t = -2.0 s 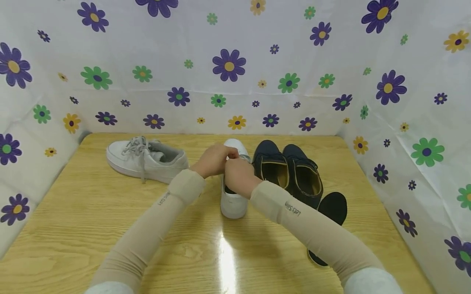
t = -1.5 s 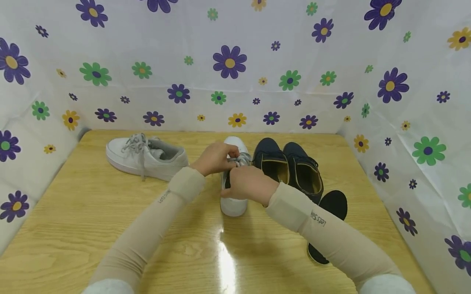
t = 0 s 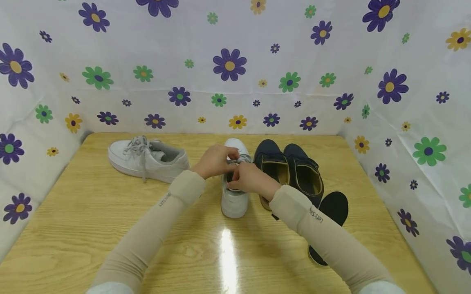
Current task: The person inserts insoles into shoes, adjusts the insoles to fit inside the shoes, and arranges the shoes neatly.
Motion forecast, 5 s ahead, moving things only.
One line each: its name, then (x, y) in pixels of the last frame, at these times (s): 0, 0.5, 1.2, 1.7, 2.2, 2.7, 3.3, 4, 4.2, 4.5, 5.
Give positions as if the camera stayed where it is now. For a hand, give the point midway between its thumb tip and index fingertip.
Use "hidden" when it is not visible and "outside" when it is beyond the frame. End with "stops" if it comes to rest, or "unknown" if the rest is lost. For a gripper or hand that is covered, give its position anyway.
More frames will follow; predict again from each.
black insole with white edge: (230, 179) (231, 181) (234, 182) (236, 183) (235, 183) (233, 184) (235, 183) (241, 182) stops
left hand: (231, 163) (231, 163) (233, 161) (234, 162) (234, 162) (233, 162) (233, 161) (236, 160) (233, 162) (199, 153) (147, 159)
right hand: (225, 185) (227, 186) (233, 178) (235, 186) (232, 185) (230, 185) (233, 186) (265, 188) (267, 199) (271, 208) (264, 211)

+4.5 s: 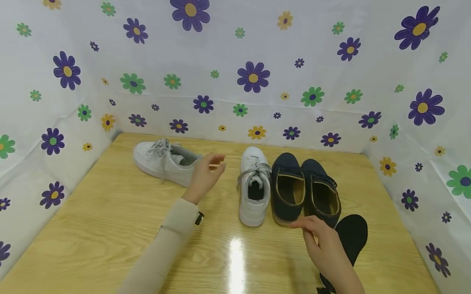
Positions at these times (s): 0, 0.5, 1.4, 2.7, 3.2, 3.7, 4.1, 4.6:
white sneaker with grey laces: (169, 163) (171, 163) (182, 165) (216, 181) (222, 184) stops
left hand: (217, 159) (168, 161) (171, 162) (200, 175) (207, 178) (207, 179) (212, 180) (214, 178)
right hand: (284, 221) (277, 223) (280, 224) (278, 225) (276, 225) (262, 219) (252, 208) (234, 191)

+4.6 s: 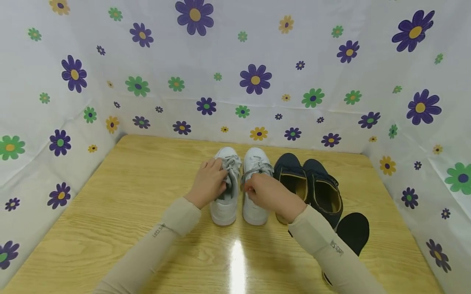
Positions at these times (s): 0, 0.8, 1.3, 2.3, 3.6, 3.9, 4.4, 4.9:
white sneaker with grey laces: (227, 185) (225, 186) (226, 186) (239, 185) (236, 180) stops
black insole with white edge: (349, 243) (349, 243) (349, 243) hidden (342, 203) (310, 188) (283, 192) (270, 203)
left hand: (217, 178) (221, 170) (217, 169) (224, 171) (225, 169) (230, 171) (248, 185) (250, 196)
right hand: (238, 190) (224, 169) (221, 165) unknown

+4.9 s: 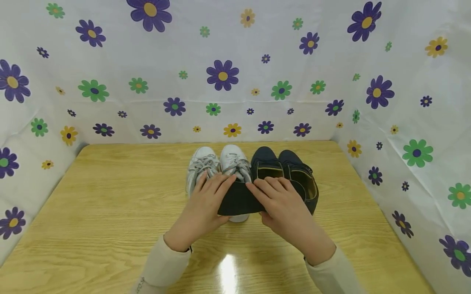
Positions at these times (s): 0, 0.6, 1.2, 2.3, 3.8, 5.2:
white sneaker with grey laces: (202, 176) (202, 176) (203, 188) stops
black insole with white edge: (245, 198) (247, 204) (245, 206) (210, 196) (203, 179) (201, 179)
left hand: (226, 194) (223, 199) (194, 176) (199, 170) stops
right hand: (246, 194) (234, 198) (233, 196) (198, 193) (190, 208) (189, 187)

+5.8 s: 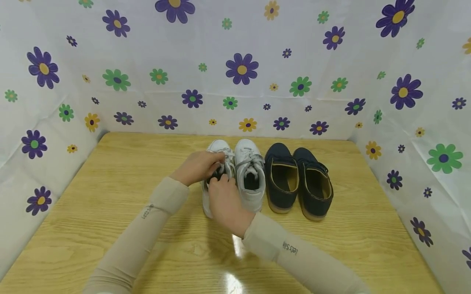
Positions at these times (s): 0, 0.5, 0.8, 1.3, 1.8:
black insole with white edge: (216, 176) (212, 183) stops

